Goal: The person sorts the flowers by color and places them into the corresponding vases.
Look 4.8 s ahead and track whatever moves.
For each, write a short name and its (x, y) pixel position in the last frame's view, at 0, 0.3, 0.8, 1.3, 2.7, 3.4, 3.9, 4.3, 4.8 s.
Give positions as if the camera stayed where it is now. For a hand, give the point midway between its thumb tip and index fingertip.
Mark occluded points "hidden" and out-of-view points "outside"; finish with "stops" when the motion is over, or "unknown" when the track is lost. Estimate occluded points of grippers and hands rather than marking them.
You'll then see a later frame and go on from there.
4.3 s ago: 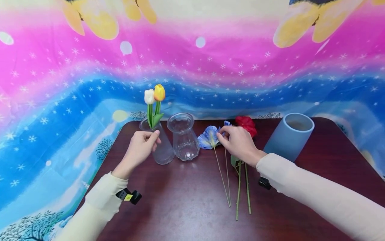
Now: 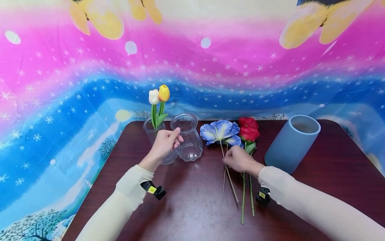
blue iris flower: (220, 134) (219, 130) (223, 123) (230, 113) (262, 77) (262, 62) (259, 57) (255, 60) (240, 69)
right hand: (229, 164) (228, 160) (227, 156) (227, 149) (232, 116) (226, 103) (221, 95) (216, 96) (207, 101)

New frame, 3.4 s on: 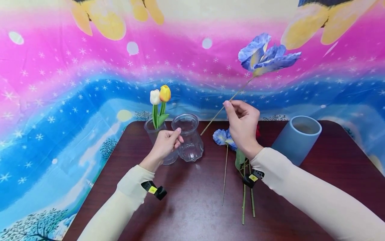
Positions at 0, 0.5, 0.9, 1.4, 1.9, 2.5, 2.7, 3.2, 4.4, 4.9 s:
blue iris flower: (263, 63) (260, 57) (256, 61) (241, 69) (226, 75) (210, 80) (207, 82) (199, 85) (187, 99) (188, 99)
right hand: (227, 103) (222, 95) (217, 96) (208, 102) (201, 108) (194, 114) (193, 116) (191, 120) (190, 123) (195, 121)

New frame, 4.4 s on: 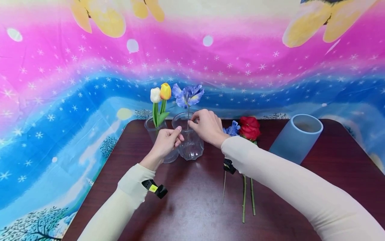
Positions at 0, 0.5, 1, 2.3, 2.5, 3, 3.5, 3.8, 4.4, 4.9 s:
right hand: (191, 122) (196, 119) (206, 125) (227, 161) (227, 163) (228, 165) (230, 163) (230, 162) (229, 158) (225, 153)

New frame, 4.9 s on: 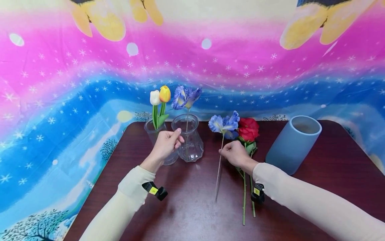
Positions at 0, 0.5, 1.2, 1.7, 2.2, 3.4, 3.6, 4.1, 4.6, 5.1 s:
blue iris flower: (224, 127) (231, 117) (243, 104) (256, 93) (266, 81) (269, 64) (264, 65) (247, 72) (235, 78) (219, 89)
right hand: (225, 155) (223, 146) (225, 133) (230, 123) (234, 112) (227, 95) (224, 96) (213, 101) (206, 107) (199, 114)

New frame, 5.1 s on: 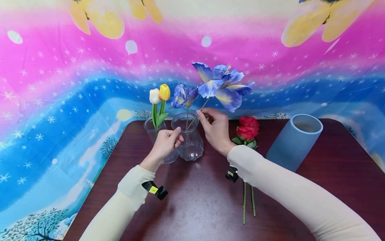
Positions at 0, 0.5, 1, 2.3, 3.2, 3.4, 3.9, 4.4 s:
blue iris flower: (219, 87) (206, 95) (201, 101) (194, 119) stops
right hand: (199, 113) (193, 119) (191, 125) (198, 135) (213, 136) (215, 137) (224, 139) (232, 144)

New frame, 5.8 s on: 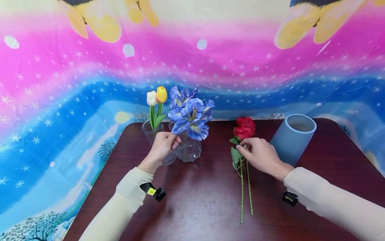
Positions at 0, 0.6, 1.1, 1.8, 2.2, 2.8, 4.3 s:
left hand: (180, 137) (185, 142) (194, 149) (205, 152) (210, 152) (221, 156) (245, 188)
right hand: (240, 149) (242, 147) (246, 135) (270, 108) (291, 101) (300, 112) (298, 115)

